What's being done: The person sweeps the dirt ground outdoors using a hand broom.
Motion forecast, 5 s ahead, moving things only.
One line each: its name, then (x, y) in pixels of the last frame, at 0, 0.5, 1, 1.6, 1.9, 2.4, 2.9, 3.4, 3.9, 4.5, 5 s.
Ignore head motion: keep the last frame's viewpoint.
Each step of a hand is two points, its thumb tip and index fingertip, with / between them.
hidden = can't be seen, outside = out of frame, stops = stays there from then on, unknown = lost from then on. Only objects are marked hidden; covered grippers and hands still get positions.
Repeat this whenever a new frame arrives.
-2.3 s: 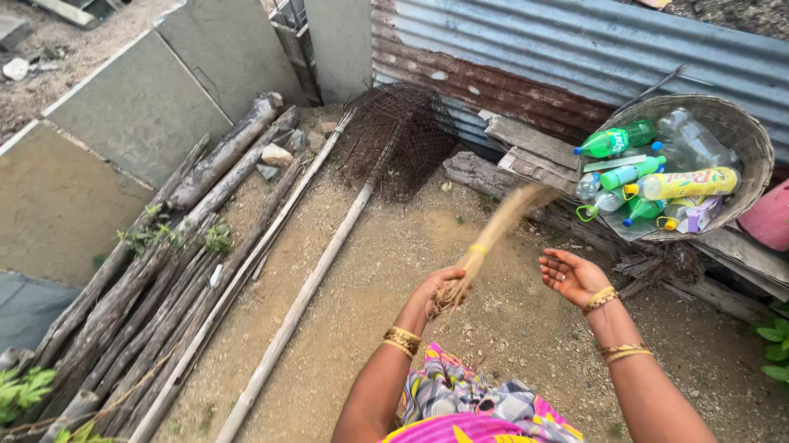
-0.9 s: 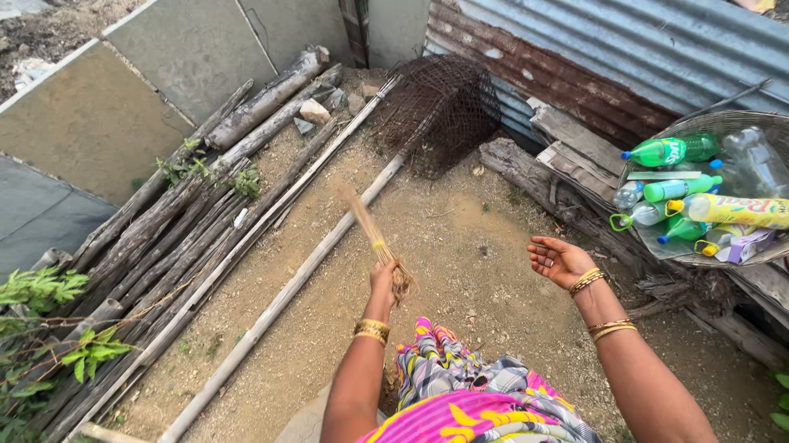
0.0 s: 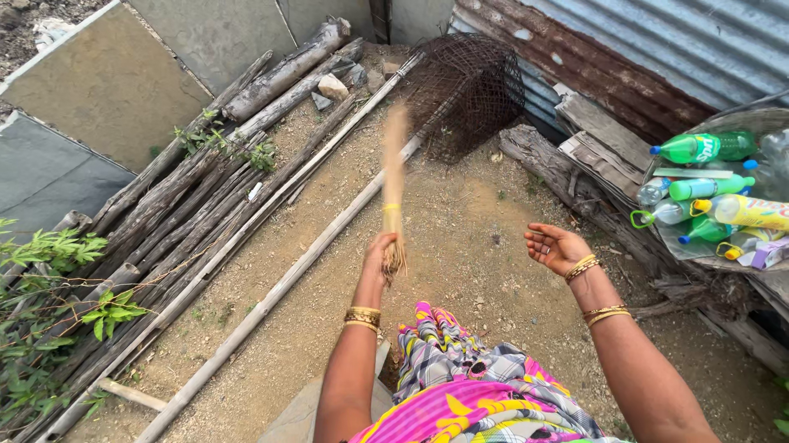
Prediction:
straw hand broom with yellow band: (393, 197) (423, 236) (425, 203) (425, 224) (436, 198) (338, 253) (433, 194) (424, 235) (528, 225) (533, 240) (561, 236)
left hand: (396, 235)/(399, 231) (431, 255)/(430, 257) (409, 245)/(413, 238) (414, 253)/(417, 251) (411, 239)/(416, 231) (365, 254)/(367, 256) (408, 229)/(418, 230) (452, 243)/(454, 247) (500, 243)/(507, 248) (537, 250)/(537, 252) (566, 263)/(563, 259)
right hand: (544, 225)/(532, 227) (543, 214)/(529, 216) (533, 212)/(520, 215) (515, 211)/(504, 215) (493, 209)/(482, 213) (510, 219)/(499, 224) (502, 218)/(490, 222) (523, 236)/(511, 238) (572, 254)/(559, 253) (595, 274)/(593, 270) (580, 259)/(553, 263)

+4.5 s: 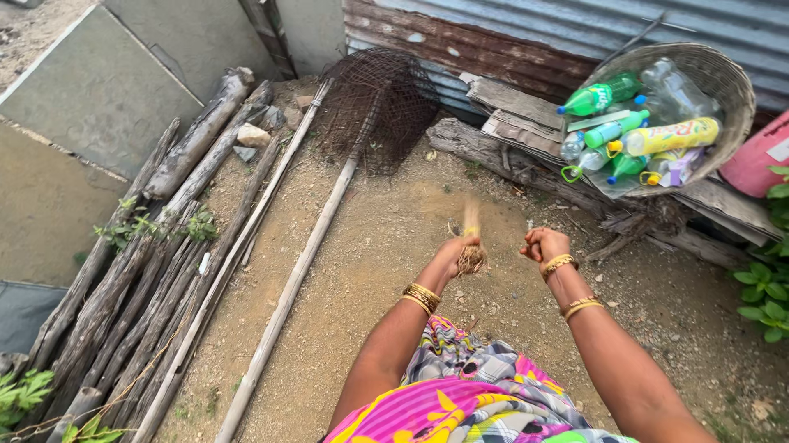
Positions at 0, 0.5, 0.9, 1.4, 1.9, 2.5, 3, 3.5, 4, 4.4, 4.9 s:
straw hand broom with yellow band: (471, 228) (492, 216) (487, 233) (517, 120) (551, 75) (519, 87) (529, 104) (515, 127) (528, 112) (511, 132) (442, 248)
left hand: (478, 235)/(479, 238) (505, 239)/(502, 236) (495, 266)/(489, 249) (510, 220)/(489, 179) (430, 169)/(455, 174) (436, 200)/(465, 205) (422, 209)/(452, 209) (417, 220)/(450, 216) (405, 230)/(430, 234) (426, 223)/(454, 224) (420, 236)/(430, 239)
right hand: (533, 239)/(529, 236) (515, 231)/(494, 242) (480, 243)/(476, 248) (503, 134)/(500, 138) (556, 19)/(558, 26) (491, 128)/(494, 126) (490, 144)/(500, 133) (472, 175)/(489, 162) (484, 163)/(497, 154) (466, 187)/(481, 176) (448, 272)/(452, 277)

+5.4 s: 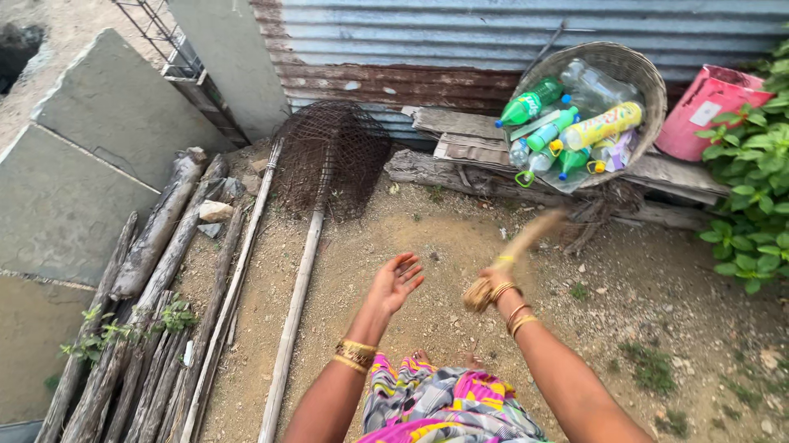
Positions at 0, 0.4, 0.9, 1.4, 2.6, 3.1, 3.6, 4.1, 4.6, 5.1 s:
straw hand broom with yellow band: (510, 255) (454, 308) (564, 303) (651, 356) (701, 410) (632, 330) (700, 440) (673, 348) outside (675, 351)
left hand: (400, 256)/(410, 254) (452, 263)/(462, 264) (507, 273)/(515, 277) (550, 269)/(559, 273) (584, 258)/(591, 265) (573, 260)/(583, 267) (607, 259)/(618, 265) (633, 268)/(643, 276) (648, 265)/(656, 274) (674, 259)/(683, 268)
right hand: (474, 268)/(475, 275) (465, 325)/(468, 334) (534, 332)/(540, 334) (632, 385)/(636, 394) (641, 407)/(655, 417) (627, 374)/(640, 372) (654, 418)/(653, 427) (682, 403)/(691, 399) (671, 427)/(679, 431) (697, 428)/(713, 404)

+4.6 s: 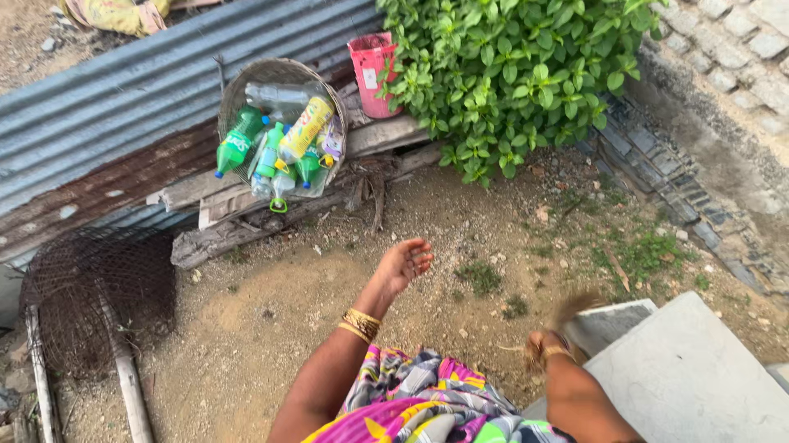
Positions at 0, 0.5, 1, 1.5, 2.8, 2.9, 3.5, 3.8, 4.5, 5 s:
straw hand broom with yellow band: (557, 324) (486, 279) (558, 294) (515, 274) (577, 303) (551, 290) (564, 279) (545, 279) (514, 279) (432, 275)
left hand: (413, 241)/(424, 243) (422, 227)/(435, 229) (417, 230)/(428, 231) (429, 230)/(440, 231) (426, 239)/(438, 240) (426, 239)/(439, 239) (421, 230)/(433, 230) (415, 234)/(428, 233) (382, 253)/(393, 252) (392, 271)/(400, 271)
right hand: (519, 335)/(528, 331) (527, 328)/(528, 300) (535, 300)/(537, 308) (534, 324)/(539, 317) (547, 322)/(560, 319) (532, 314)/(547, 311) (556, 320)/(566, 308) (525, 303)/(537, 296) (511, 308)/(520, 305) (454, 304)/(459, 295)

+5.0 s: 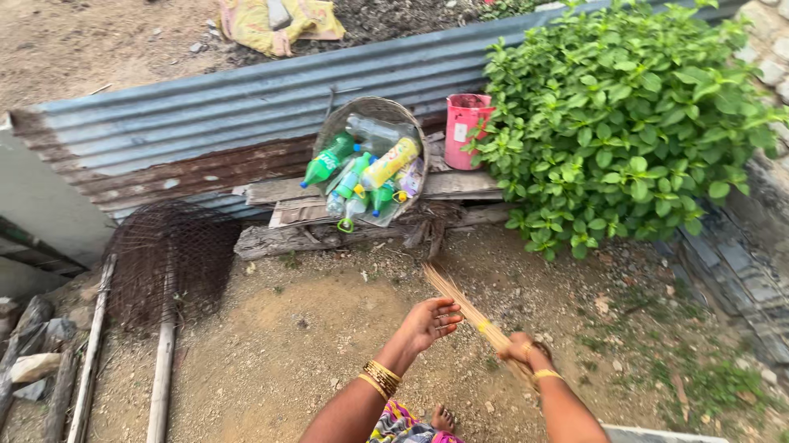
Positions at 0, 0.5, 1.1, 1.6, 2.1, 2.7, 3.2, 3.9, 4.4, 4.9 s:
straw hand broom with yellow band: (477, 320) (478, 345) (392, 311) (317, 336) (298, 397) (282, 296) (265, 380) outside (172, 377) outside
left hand: (443, 299)/(451, 302) (400, 298)/(410, 297) (324, 314)/(334, 310) (281, 331)/(291, 325) (261, 321)/(271, 315) (242, 321)/(250, 312) (211, 341)/(219, 332) (139, 396)/(150, 383) outside outside
right hand: (493, 356)/(500, 350) (470, 362)/(472, 354) (394, 348)/(403, 350) (341, 372)/(343, 360) (330, 383)/(324, 375) (305, 328)/(312, 323) (293, 369)/(304, 363) outside (180, 400)/(191, 398) outside

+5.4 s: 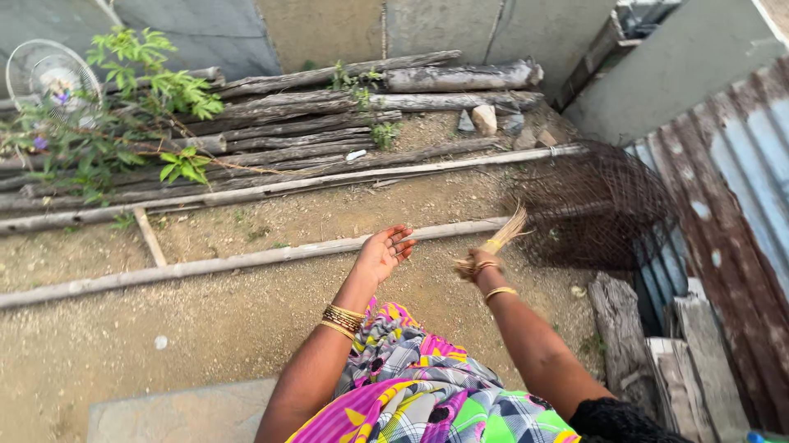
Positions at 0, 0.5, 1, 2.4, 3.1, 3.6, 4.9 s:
straw hand broom with yellow band: (493, 244) (373, 255) (438, 227) (301, 235) (408, 207) (460, 199) (283, 211)
left hand: (390, 230)/(400, 229) (385, 220)/(396, 218) (329, 210)/(339, 205) (304, 177)/(313, 175) (340, 177)/(350, 176) (355, 182)/(364, 171) (228, 178)/(239, 175)
right hand: (464, 246)/(464, 258) (393, 270)/(400, 277) (407, 245)/(403, 248) (309, 244)/(313, 250) (395, 228)/(401, 234) (440, 211)/(438, 221) (268, 236)/(266, 244)

